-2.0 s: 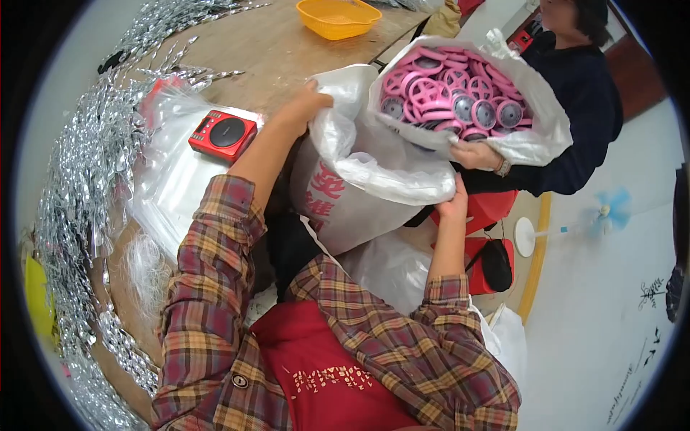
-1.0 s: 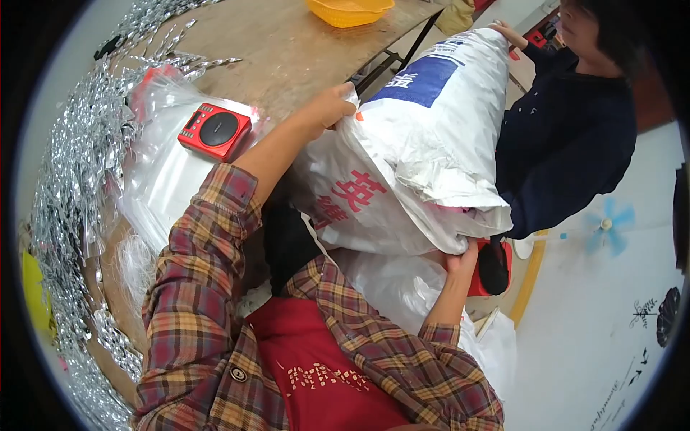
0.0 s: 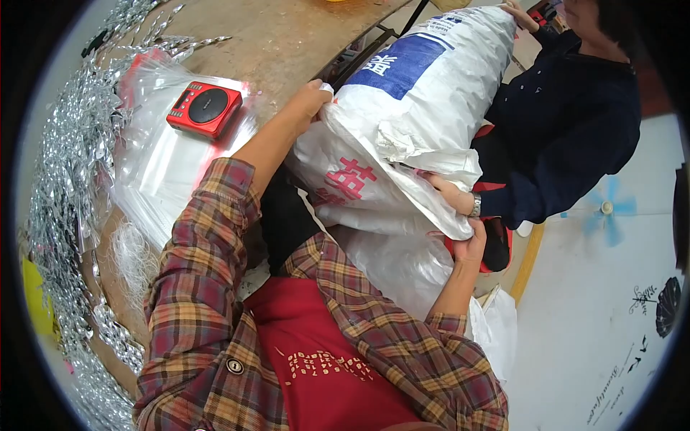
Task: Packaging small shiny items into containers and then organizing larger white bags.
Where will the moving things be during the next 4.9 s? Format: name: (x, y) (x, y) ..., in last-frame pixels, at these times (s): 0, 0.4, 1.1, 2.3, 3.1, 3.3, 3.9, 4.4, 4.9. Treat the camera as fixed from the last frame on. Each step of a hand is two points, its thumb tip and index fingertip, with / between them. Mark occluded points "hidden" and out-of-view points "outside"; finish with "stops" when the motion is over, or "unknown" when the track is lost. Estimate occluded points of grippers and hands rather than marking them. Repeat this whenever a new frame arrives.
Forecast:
white woven sack with red characters: (369, 189) (367, 189) (361, 191) (338, 211) (347, 234) (351, 240) (317, 184) (307, 172) (313, 191)
white woven sack with blue label: (426, 92) (426, 92) (426, 92) (426, 92) (382, 82) (377, 85) (395, 88) (400, 95) (386, 113)
left hand: (330, 101)/(333, 89) (331, 94)/(333, 88) (336, 109)/(328, 94) (321, 138)/(308, 120) (351, 161)/(341, 168) (351, 171)/(343, 177) (352, 196)/(348, 190) (334, 200)/(332, 196) (343, 248)/(341, 240)
right hand: (470, 220)/(466, 207) (472, 206)/(459, 193) (421, 193)/(418, 192) (387, 199)/(376, 203) (387, 194)/(376, 197) (391, 201)/(380, 204) (366, 192)/(363, 193) (381, 191)/(384, 187) (388, 177)/(388, 172)

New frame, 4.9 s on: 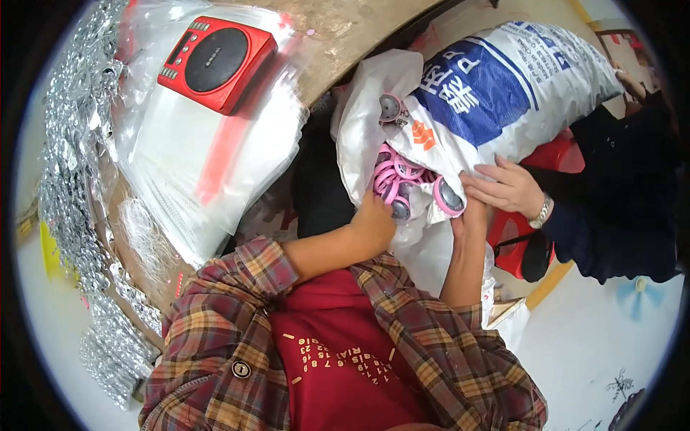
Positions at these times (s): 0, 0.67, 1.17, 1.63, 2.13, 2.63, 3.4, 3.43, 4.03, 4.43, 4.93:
white woven sack with red characters: (367, 151) (366, 158) (386, 191) (379, 180) (371, 188) (400, 207) (452, 207) (444, 190) (399, 157) (406, 173) (405, 197)
white woven sack with blue label: (491, 102) (493, 100) (499, 109) (502, 102) (498, 143) (502, 153) (517, 139) (510, 139) (503, 121) (516, 100) (516, 100)
left hand: (386, 234)/(386, 221) (426, 211)/(420, 163) (454, 160)/(443, 154) (461, 135)/(460, 111) (527, 128)/(517, 112) (545, 137)/(535, 121) (494, 178)/(500, 166) (491, 188)/(496, 176) (459, 201)/(458, 190) (415, 84)/(402, 84) (453, 101)/(455, 104)
right hand: (463, 175)/(464, 165) (466, 159)/(454, 151) (469, 212)/(471, 202) (396, 204)/(407, 194) (419, 197)/(421, 194) (490, 188)/(487, 185) (521, 199)/(514, 189) (514, 207)/(505, 198) (456, 193)/(462, 190) (461, 212)/(471, 200) (427, 253)/(451, 233)

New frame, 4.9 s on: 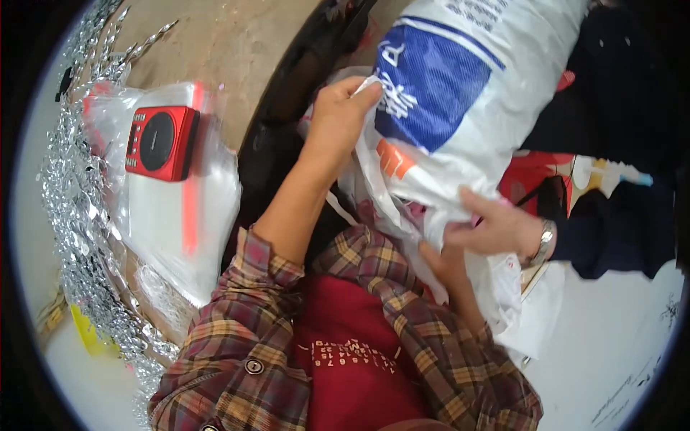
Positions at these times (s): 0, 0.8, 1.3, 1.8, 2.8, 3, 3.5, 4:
white woven sack with red characters: (372, 194) (370, 217) (370, 213) (382, 212) (379, 218) (381, 218) (391, 228) (387, 241)
white woven sack with blue label: (464, 92) (438, 101) (447, 123) (443, 123) (453, 99) (452, 94) (468, 103) (460, 108)
left hand: (382, 86)/(389, 88) (364, 166)/(360, 154) (341, 196)/(349, 183) (333, 207)/(338, 197) (334, 232)/(342, 220) (329, 231)/(338, 219) (336, 230)/(343, 222) (334, 242)/(340, 235)
right hand: (425, 242)/(444, 215) (420, 186)/(424, 177) (443, 175)/(444, 161) (439, 179)/(440, 174) (460, 171)/(456, 164) (456, 166)/(454, 160) (463, 173)/(460, 165) (471, 180)/(464, 169)

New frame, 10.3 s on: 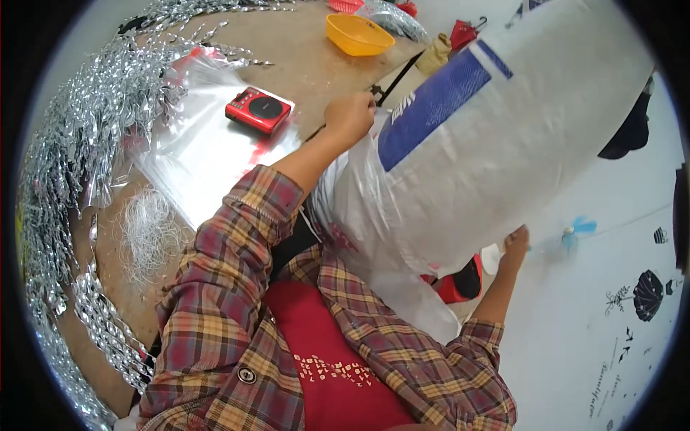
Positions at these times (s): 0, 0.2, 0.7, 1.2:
white woven sack with red characters: (361, 226) (364, 227) (365, 228) (366, 204)
left hand: (374, 108)/(370, 106) (372, 119)/(369, 114) (368, 118)/(360, 113) (331, 74)/(327, 74)
right hand: (511, 223)/(517, 218) (447, 258)/(460, 239) (459, 259)/(454, 255) (461, 227)/(456, 225)

